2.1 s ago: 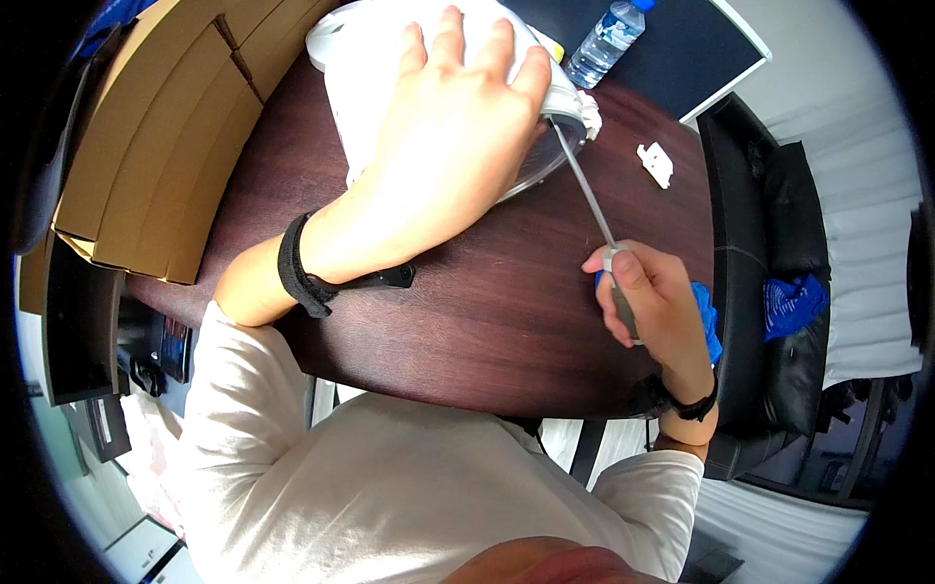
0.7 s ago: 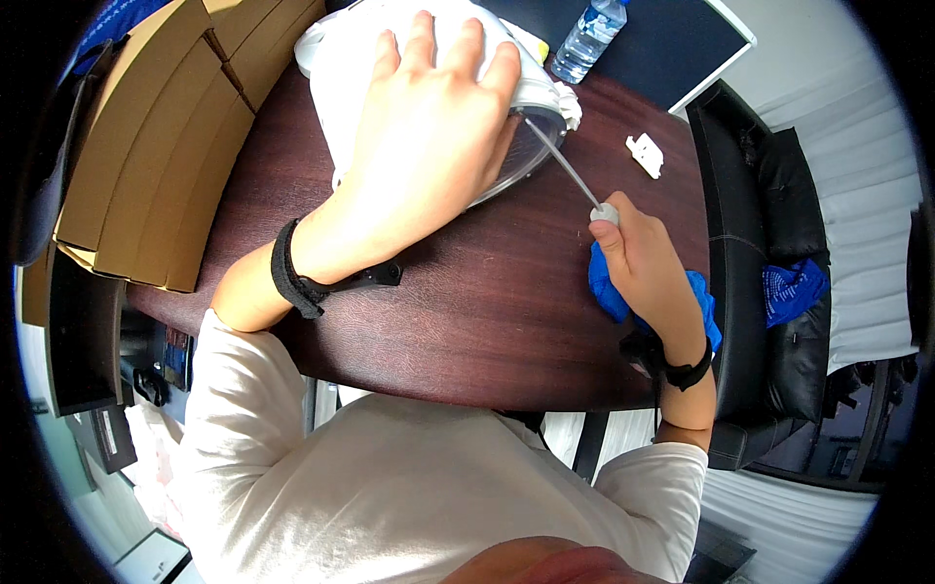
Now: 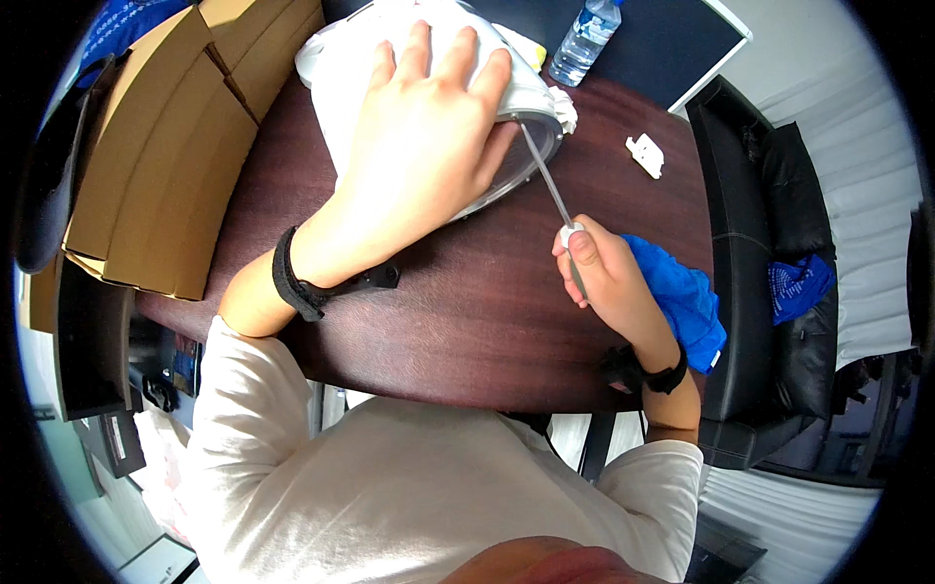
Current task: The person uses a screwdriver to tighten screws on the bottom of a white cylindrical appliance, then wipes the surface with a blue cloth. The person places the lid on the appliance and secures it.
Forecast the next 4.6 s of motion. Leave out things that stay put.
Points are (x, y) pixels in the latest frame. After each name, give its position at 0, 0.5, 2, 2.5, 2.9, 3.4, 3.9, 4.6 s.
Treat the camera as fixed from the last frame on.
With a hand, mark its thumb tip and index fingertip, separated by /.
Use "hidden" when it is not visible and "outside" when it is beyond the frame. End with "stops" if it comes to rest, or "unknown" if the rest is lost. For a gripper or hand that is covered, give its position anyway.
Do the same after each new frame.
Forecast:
white rice cooker: (416, 99) (425, 106) (418, 101) (419, 100) (422, 99) (441, 116) stops
gray and white screwdriver: (564, 216) (581, 209) (616, 210) (619, 207) (629, 211) (640, 256) (646, 251) (600, 250)
left hand: (489, 118)/(501, 51) (492, 119)/(518, 52) (500, 119)/(517, 50) (502, 118)/(519, 52) (504, 123)/(523, 59) (479, 145)/(521, 85) (477, 145)/(520, 86) (505, 146)/(537, 80)
right hand: (566, 232)/(566, 257) (568, 229)/(586, 238) (607, 237)/(633, 234) (609, 233)/(637, 229) (616, 243)/(655, 232) (620, 298)/(666, 274) (629, 287)/(678, 268) (605, 272)/(602, 301)

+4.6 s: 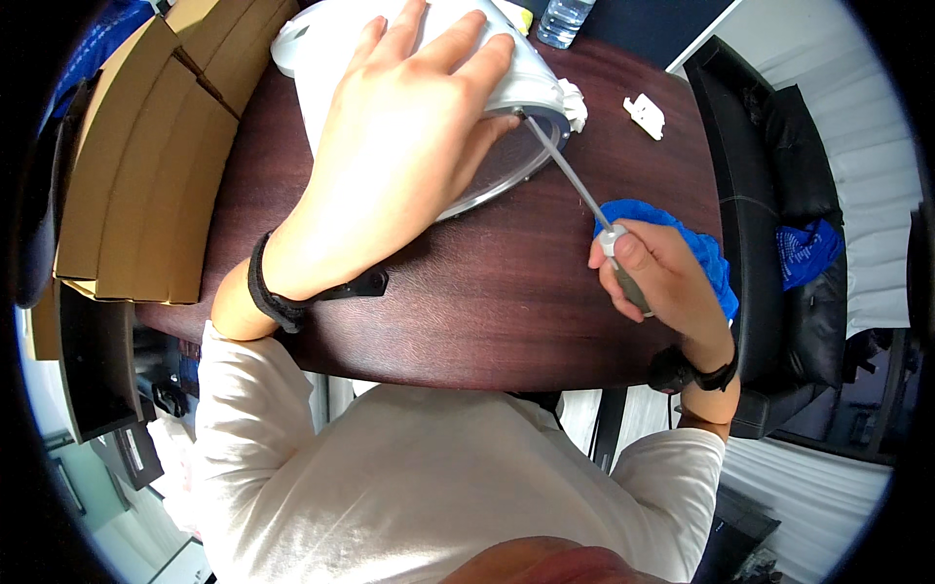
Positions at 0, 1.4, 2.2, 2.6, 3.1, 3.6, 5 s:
white rice cooker: (412, 85) (431, 96) (430, 91) (436, 90) (435, 93) (427, 94) hidden
gray and white screwdriver: (600, 218) (642, 188) (635, 187) (631, 192) (614, 191) (572, 210) (611, 199)
left hand: (486, 111)/(514, 37) (465, 100)/(533, 38) (469, 104)/(528, 40) (472, 105)/(531, 40) (462, 102)/(528, 38) (464, 100)/(528, 38) unknown
right hand: (607, 242)/(605, 273) (640, 212)/(662, 222) (635, 214)/(654, 217) (627, 221)/(645, 222) (607, 223)/(628, 219) (578, 223)/(567, 262) (613, 226)/(624, 221)

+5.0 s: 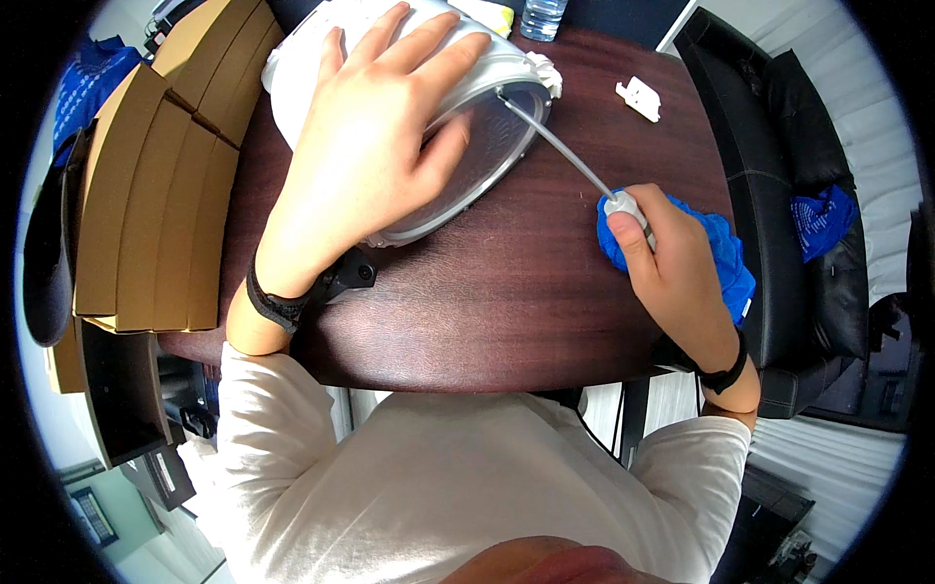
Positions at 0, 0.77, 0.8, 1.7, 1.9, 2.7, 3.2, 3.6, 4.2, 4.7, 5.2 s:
white rice cooker: hidden (404, 102) (404, 102) (408, 99) (408, 101) (411, 115) (366, 133) (342, 143) (321, 98) (317, 90) (370, 90)
gray and white screwdriver: (603, 188) (602, 197) (602, 199) (613, 197) (601, 209) (687, 256) (638, 267) (627, 275) (611, 251) (538, 207) (442, 235)
right hand: (608, 216)/(621, 209) (597, 205)/(601, 225) (596, 204)/(597, 229) (586, 214)/(591, 232) (580, 211)/(573, 251) (628, 243)/(628, 267) (574, 253)/(594, 254) (605, 243)/(613, 247) (610, 225)/(610, 232) (548, 203)/(568, 191) (527, 195)/(548, 173)

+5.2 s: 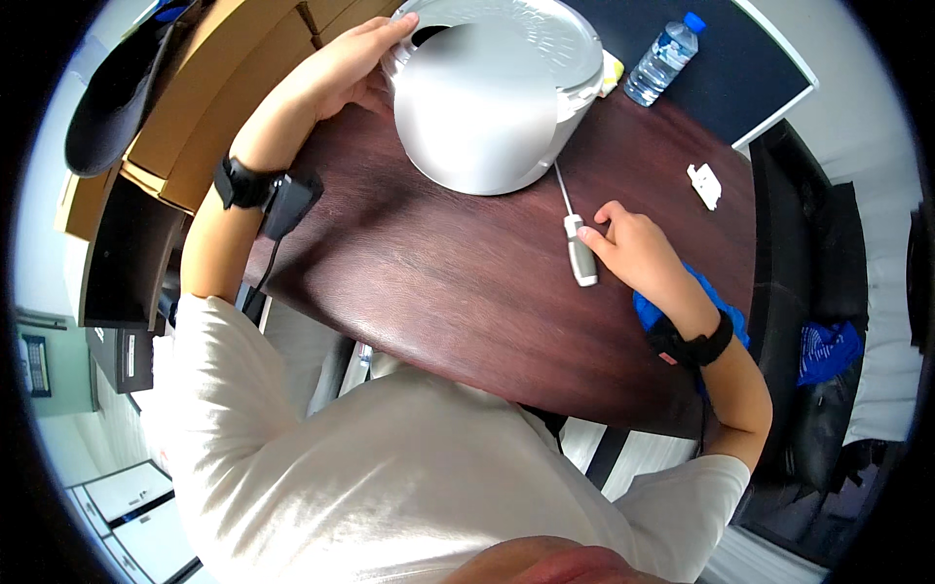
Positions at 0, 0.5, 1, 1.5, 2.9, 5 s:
white rice cooker: (494, 88) (528, 105) (547, 107) (551, 114) (554, 106) (564, 98)
blue cloth: (709, 304) (692, 317) (606, 210) (626, 197) (662, 212) (580, 237)
left hand: (414, 16)/(416, 36) (439, 92)/(425, 39) (522, 161)/(521, 95) (553, 171)/(530, 111) (551, 169)/(518, 111) (542, 149)/(570, 70)
right hand: (589, 233)/(611, 221) (664, 288)/(682, 267) (618, 221)/(631, 170) (640, 185)/(656, 140) (641, 174)/(659, 127) (634, 166)/(650, 142)

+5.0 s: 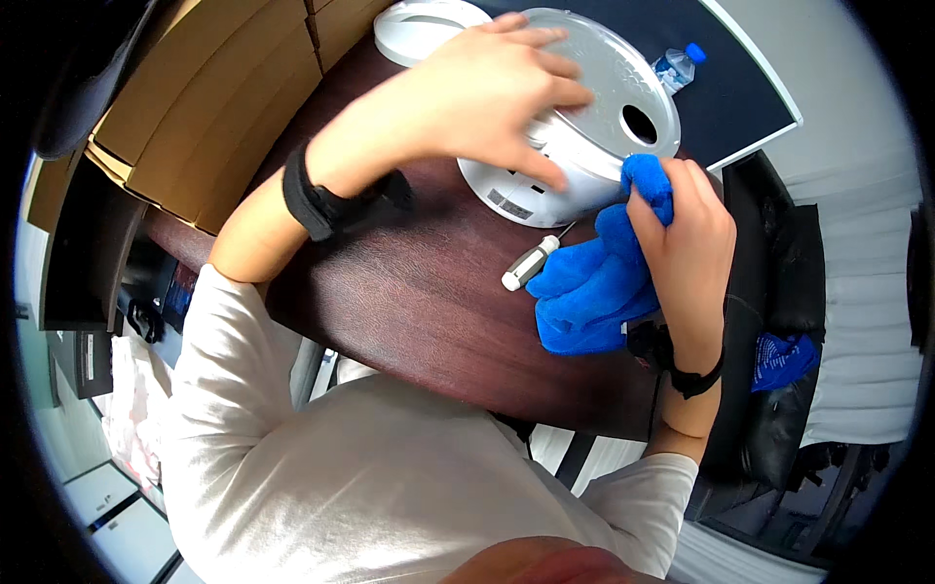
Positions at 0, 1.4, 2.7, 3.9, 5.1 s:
white rice cooker: (573, 120) (574, 104) (574, 118) (583, 125) (597, 145)
blue cloth: (596, 270) (575, 252) (591, 255) (683, 276) (626, 279)
left hand: (544, 168)/(582, 93) (574, 147)/(590, 87) (586, 163)/(602, 101) (547, 164)/(572, 78) (595, 199)/(625, 118)
right hand: (632, 194)/(652, 174) (599, 154)/(628, 143) (606, 172)/(632, 151) (777, 245)/(776, 233) (651, 206)/(680, 195)

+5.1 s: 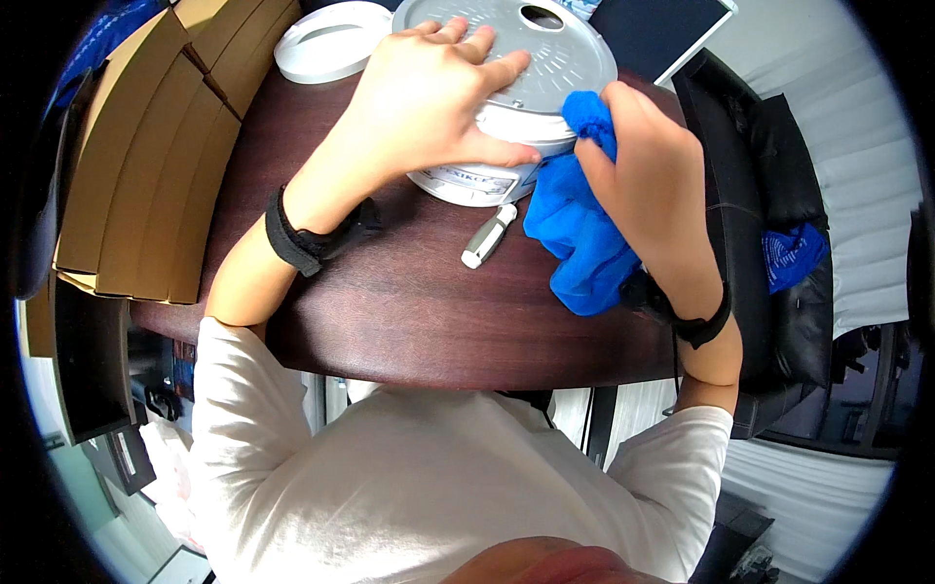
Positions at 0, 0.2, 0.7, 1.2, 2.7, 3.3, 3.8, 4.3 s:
blue cloth: (577, 219) (576, 216) (574, 216) (564, 222) (594, 214) (580, 232) (589, 220) (603, 215)
left hand: (518, 147)/(520, 53) (531, 144)/(520, 52) (530, 144)/(533, 49) (521, 146)/(535, 53) (493, 138)/(533, 53) (526, 154)/(550, 64) (465, 151)/(506, 53) (523, 157)/(531, 61)
right hand: (581, 134)/(606, 111) (577, 131)/(603, 107) (577, 135)/(598, 108) (541, 142)/(561, 108) (587, 133)/(597, 105) (569, 149)/(576, 129) (594, 144)/(608, 112) (626, 137)/(641, 110)

